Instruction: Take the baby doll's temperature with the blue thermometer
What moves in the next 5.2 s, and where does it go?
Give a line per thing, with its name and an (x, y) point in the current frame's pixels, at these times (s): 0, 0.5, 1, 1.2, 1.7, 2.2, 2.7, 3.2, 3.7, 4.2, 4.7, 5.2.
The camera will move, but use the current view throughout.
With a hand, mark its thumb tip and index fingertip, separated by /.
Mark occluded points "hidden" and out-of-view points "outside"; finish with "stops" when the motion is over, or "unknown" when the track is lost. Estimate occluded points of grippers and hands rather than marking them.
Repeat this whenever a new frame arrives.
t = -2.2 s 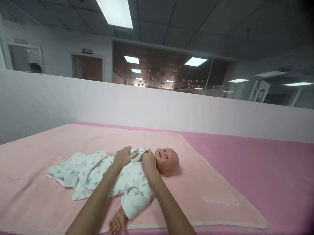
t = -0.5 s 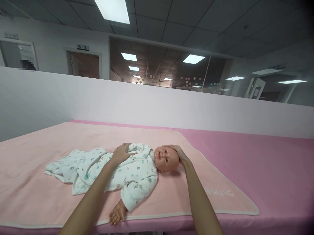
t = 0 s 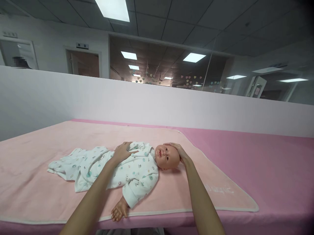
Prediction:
blue-tipped thermometer: hidden hidden hidden hidden hidden hidden hidden (152, 139) (140, 137) (184, 179) (175, 179) (171, 174)
left hand: (136, 150)/(133, 143) (136, 150)/(133, 143) (136, 150)/(133, 143) (137, 149)/(133, 143) (138, 146)/(137, 142) (140, 143)/(141, 147) (138, 140)/(140, 146) (144, 148)/(143, 153) (128, 137)/(131, 137) (149, 153)/(150, 151) (146, 151)/(147, 153) (144, 149)/(147, 150)
right hand: (169, 144)/(165, 145) (169, 143)/(167, 140) (169, 143)/(166, 144) (169, 143)/(166, 145) (174, 138)/(171, 141) (140, 154)/(139, 157) (143, 150)/(138, 149) (161, 131)/(160, 130) (152, 135)/(152, 133) (189, 178)/(191, 178) (183, 185)/(180, 186) (147, 153)/(144, 149)

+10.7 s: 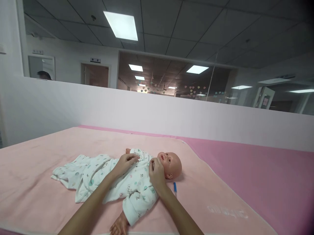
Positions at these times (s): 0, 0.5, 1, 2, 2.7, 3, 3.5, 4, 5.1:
left hand: (137, 158)/(140, 159) (136, 161)/(140, 161) (137, 163)/(141, 161) (136, 169)/(140, 158) (136, 170)/(140, 161) (137, 167)/(142, 159) (135, 161)/(136, 158) (123, 171)/(125, 168) (123, 168)/(125, 168)
right hand: (153, 163)/(150, 166) (140, 165)/(137, 166) (140, 168)/(138, 166) (141, 165)/(138, 164) (141, 165)/(137, 166) (139, 168)/(135, 162) (139, 166)/(136, 162) (126, 170)/(127, 171) (129, 167)/(127, 170)

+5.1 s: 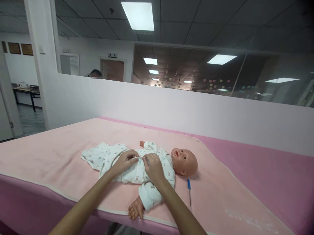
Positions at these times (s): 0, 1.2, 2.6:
left hand: (139, 158)/(140, 159) (144, 165)/(148, 152) (184, 151)/(197, 163)
right hand: (144, 158)/(143, 160) (148, 158)/(143, 158) (198, 211)/(197, 212)

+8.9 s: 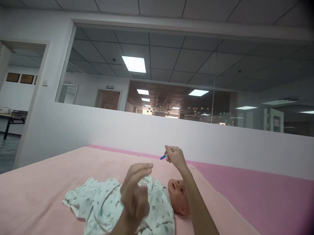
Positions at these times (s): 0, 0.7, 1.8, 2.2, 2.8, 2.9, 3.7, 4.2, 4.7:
blue-tipped thermometer: (166, 155) (183, 185) outside stops
left hand: (147, 172)/(149, 166) (149, 181)/(152, 185) (158, 190)/(160, 192) (159, 187)/(159, 193) (155, 180)/(158, 182) (152, 177)/(155, 178) (149, 187)/(148, 192) (149, 193)/(151, 190) (149, 190)/(150, 188)
right hand: (168, 142)/(168, 153) (181, 176)/(176, 188) (161, 191)/(155, 182) (159, 195)/(154, 184) (164, 192)/(157, 184) (163, 192)/(156, 185) (153, 191)/(152, 192) stops

